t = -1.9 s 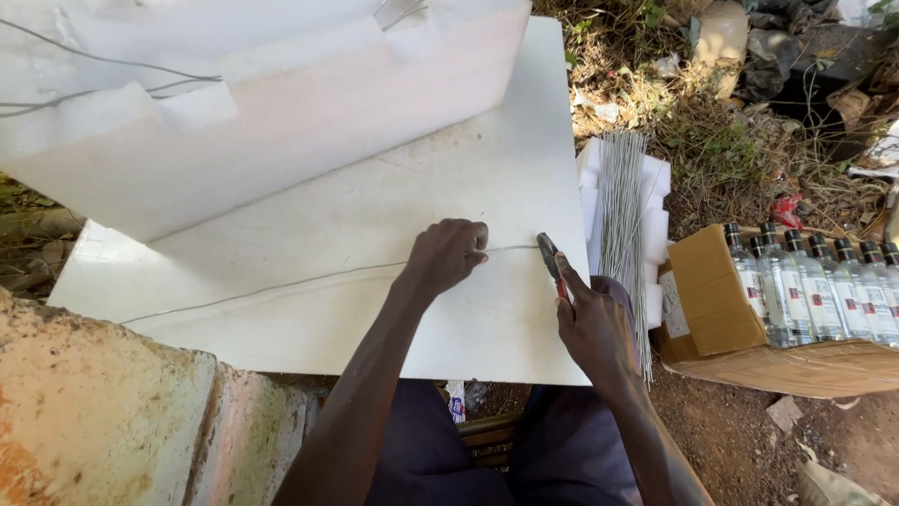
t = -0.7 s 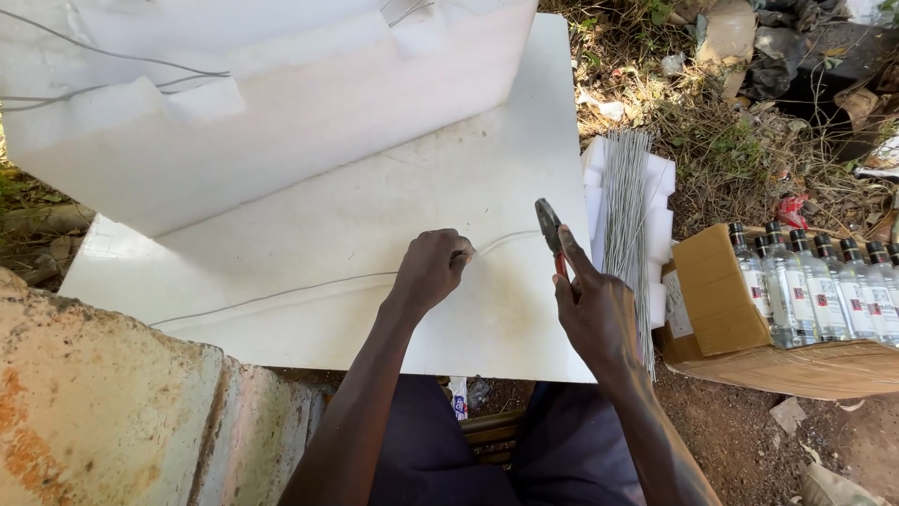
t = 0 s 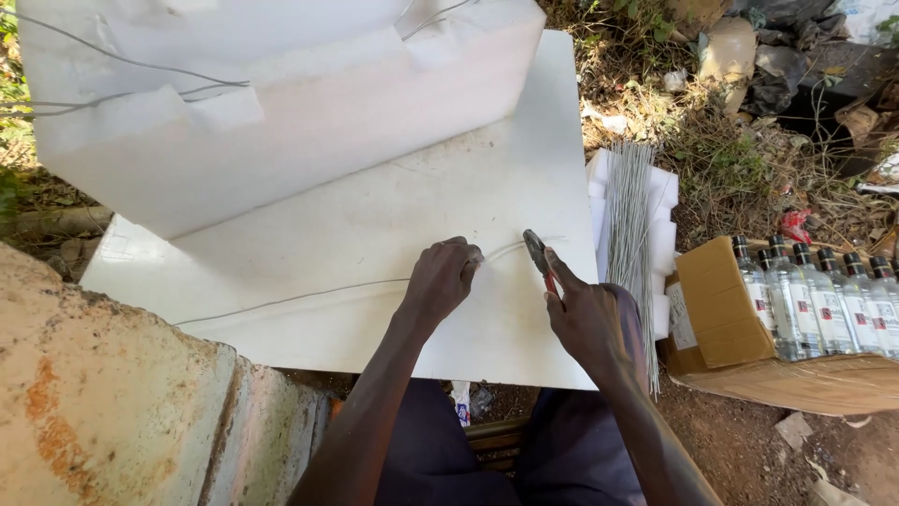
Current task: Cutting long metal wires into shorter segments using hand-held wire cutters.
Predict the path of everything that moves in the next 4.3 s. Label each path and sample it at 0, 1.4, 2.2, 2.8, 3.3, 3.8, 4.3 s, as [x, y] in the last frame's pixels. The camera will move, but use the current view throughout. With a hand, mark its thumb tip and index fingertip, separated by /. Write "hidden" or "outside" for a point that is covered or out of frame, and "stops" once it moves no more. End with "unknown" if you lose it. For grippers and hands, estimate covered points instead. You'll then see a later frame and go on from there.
red-handled pliers: [542, 264] [540, 231] [522, 258] [529, 260] [532, 254] [519, 236] [519, 261]
long metal wire: [362, 284] [331, 275] [326, 268] [364, 270] stops
left hand: [470, 261]/[469, 276] [438, 255]/[432, 267] [441, 258]/[435, 267] [447, 249]/[448, 257] [443, 243]/[443, 250] [445, 246]/[437, 257] [448, 248]/[442, 258]
right hand: [552, 297]/[547, 251] [552, 270]/[548, 224] [532, 290]/[521, 249] [538, 297]/[535, 249] [535, 288]/[538, 241] [530, 276]/[526, 227] [525, 300]/[523, 252]

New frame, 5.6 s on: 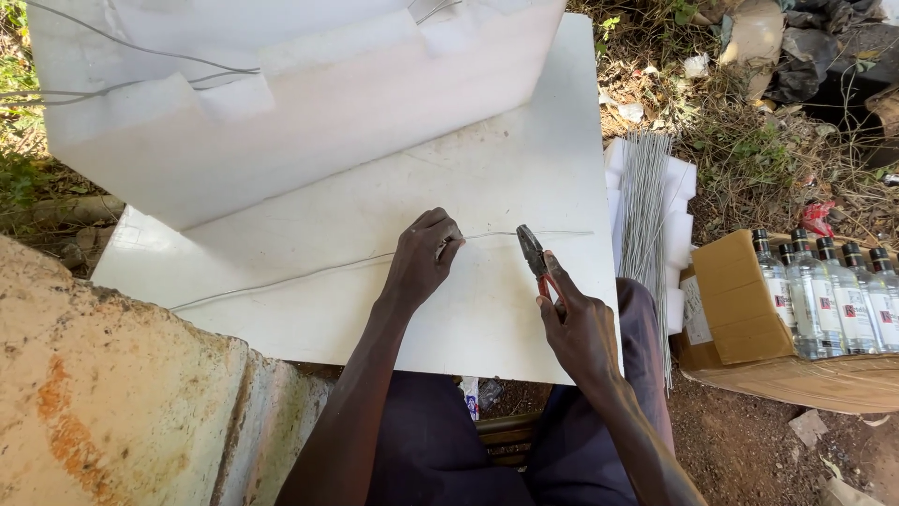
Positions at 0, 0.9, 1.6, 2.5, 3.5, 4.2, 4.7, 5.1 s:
red-handled pliers: [538, 266] [537, 258] [507, 232] [557, 228] [590, 255] [557, 229] [562, 240] [602, 239]
long metal wire: [377, 257] [367, 247] [373, 250] [367, 254] [368, 255] [361, 252] [362, 252] [342, 250]
left hand: [462, 240]/[456, 245] [450, 229]/[450, 232] [452, 236]/[447, 247] [450, 223]/[445, 235] [453, 227]/[454, 233] [452, 235]/[443, 247] [452, 237]/[446, 246] [443, 233]/[439, 242]
right hand: [543, 302]/[543, 255] [542, 294]/[542, 246] [519, 268]/[510, 220] [564, 265]/[565, 220] [584, 291]/[603, 249] [567, 261]/[559, 220] [569, 278]/[567, 230] [600, 276]/[610, 228]

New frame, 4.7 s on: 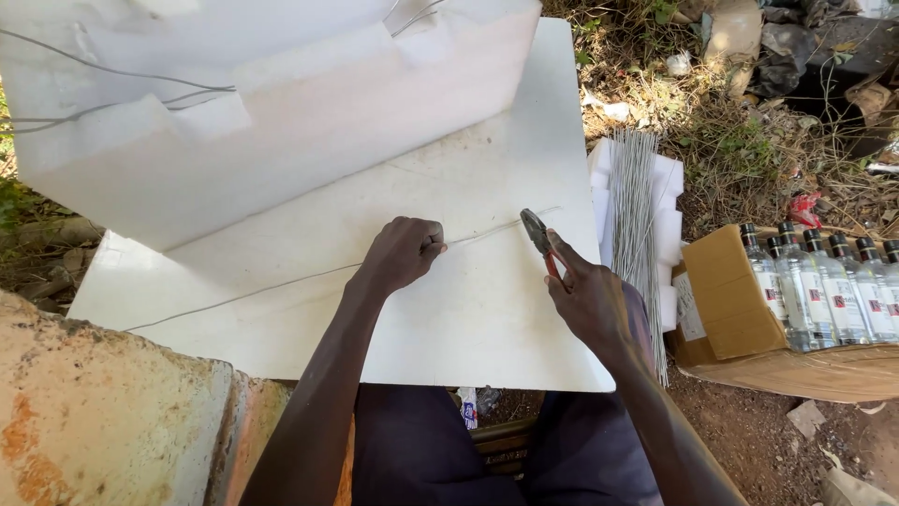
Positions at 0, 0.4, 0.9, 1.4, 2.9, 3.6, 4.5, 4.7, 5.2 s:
red-handled pliers: [545, 247] [584, 245] [572, 233] [583, 245] [548, 225] [547, 231] [538, 244] [541, 244] [510, 265]
long metal wire: [346, 267] [324, 266] [323, 271] [326, 258] [349, 257] [350, 256] [359, 254] [365, 254] [380, 253]
left hand: [436, 248]/[430, 257] [426, 245]/[422, 254] [429, 247]/[423, 256] [441, 238]/[440, 247] [417, 240]/[417, 239] [421, 240]/[425, 240] [391, 246]/[392, 234] [368, 256]/[370, 254] [388, 253]/[392, 252]
right hand: [553, 285]/[550, 237] [584, 282]/[592, 234] [577, 266]/[577, 221] [578, 284]/[591, 241] [555, 264]/[557, 216] [553, 267]/[554, 220] [548, 281]/[543, 236] [548, 283]/[547, 237] [522, 303]/[518, 255]

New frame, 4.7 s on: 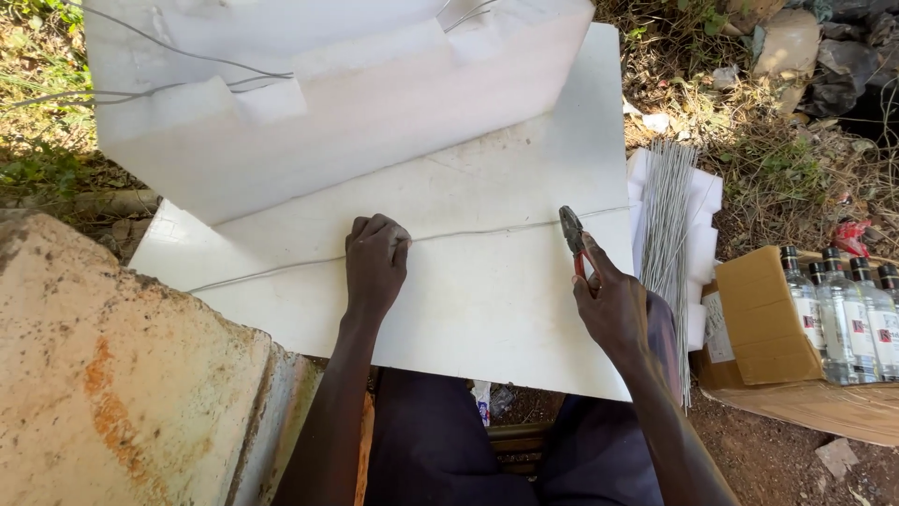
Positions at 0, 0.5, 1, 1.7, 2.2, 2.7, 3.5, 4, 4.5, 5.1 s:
red-handled pliers: [577, 245] [544, 263] [537, 229] [515, 244] [548, 263] [522, 257] [512, 291] [519, 293] [476, 255] [450, 258]
long metal wire: [402, 242] [417, 241] [412, 244] [411, 244] [423, 239] [421, 247] [420, 245] [416, 247] [426, 241] [430, 241]
left hand: [404, 244]/[406, 242] [424, 242]/[428, 242] [428, 241]/[432, 244] [429, 242]/[432, 248] [431, 236]/[434, 241] [438, 247]/[435, 255] [441, 245]/[441, 249] [396, 249]/[398, 248] stops
right hand: [580, 284]/[584, 238] [553, 301]/[553, 254] [549, 270]/[546, 221] [531, 275]/[516, 237] [552, 303]/[559, 257] [534, 294]/[529, 249] [521, 328]/[517, 284] [528, 331]/[527, 282] [490, 291]/[480, 247] [467, 294]/[452, 251]

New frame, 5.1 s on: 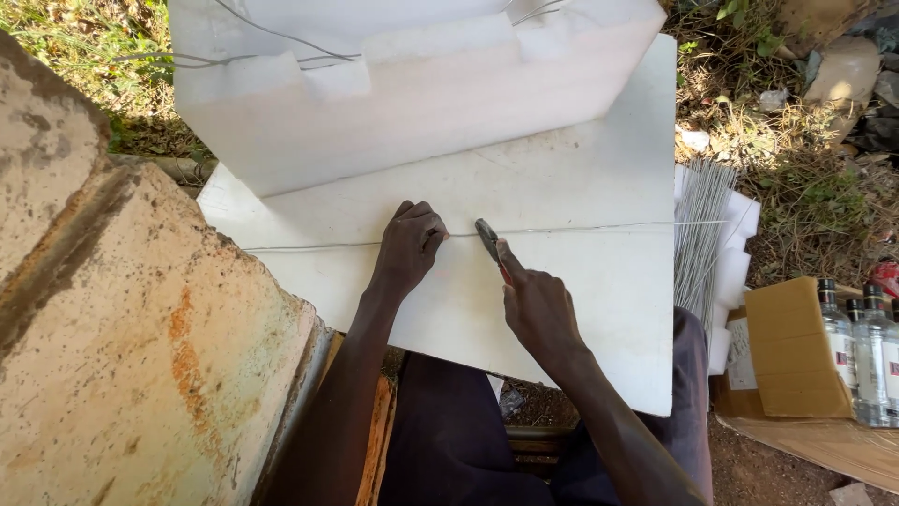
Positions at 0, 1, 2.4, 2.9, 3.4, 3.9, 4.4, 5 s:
red-handled pliers: [496, 253] [575, 291] [664, 252] [653, 237] [609, 228] [559, 242] [585, 278] [562, 263]
long metal wire: [475, 235] [449, 229] [449, 238] [453, 238] [460, 239] [462, 237] [465, 241] [471, 251]
left hand: [444, 234]/[441, 240] [441, 231]/[443, 233] [440, 241]/[441, 244] [440, 240]/[442, 243] [440, 240]/[442, 244] [438, 240]/[439, 244] [429, 246]/[432, 245] [436, 257]/[435, 260]
right hand: [510, 291]/[499, 246] [578, 329]/[584, 279] [659, 291]/[673, 246] [656, 268]/[661, 228] [613, 268]/[616, 219] [571, 274]/[564, 242] [587, 318]/[593, 273] [570, 298]/[567, 258]

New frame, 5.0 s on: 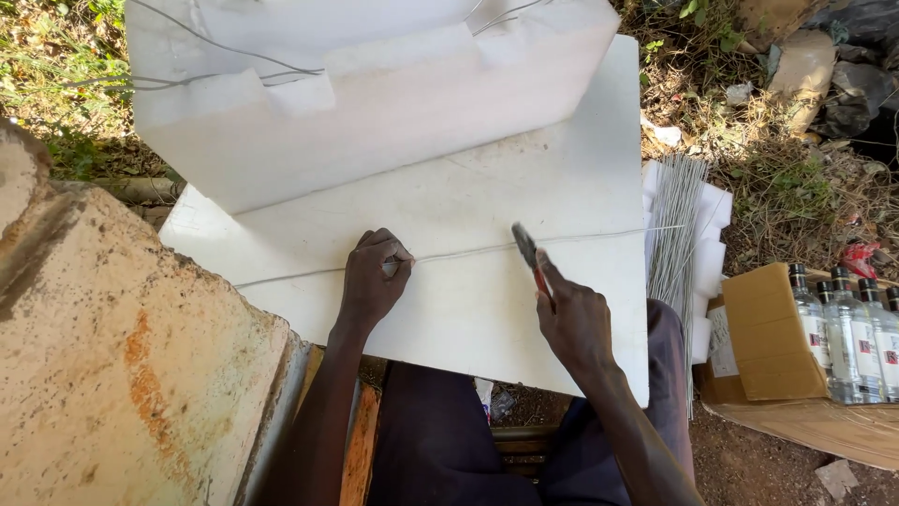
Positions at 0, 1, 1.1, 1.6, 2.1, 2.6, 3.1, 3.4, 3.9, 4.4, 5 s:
red-handled pliers: [534, 261] [586, 287] [590, 285] [587, 293] [593, 297] [589, 270] [597, 326] [632, 329] [626, 295] [599, 271] [600, 281]
long metal wire: [444, 254] [439, 263] [440, 265] [445, 271] [445, 277] [448, 276] [444, 278] [437, 272] [433, 259] stops
left hand: [410, 263]/[409, 265] [412, 268]/[416, 268] [413, 273]/[416, 273] [418, 275]/[422, 276] [419, 282]/[420, 283] [418, 282]/[418, 284] [423, 280]/[425, 277] [415, 268]/[416, 271] [412, 257]/[412, 257] stops
right hand: [544, 295]/[538, 257] [588, 325]/[597, 278] [591, 322]/[600, 277] [589, 331]/[596, 287] [596, 339]/[601, 291] [594, 311]/[595, 261] [598, 367]/[605, 315] [628, 366]/[645, 318] [622, 334]/[636, 288] [606, 302]/[602, 262] [606, 319]/[609, 271]

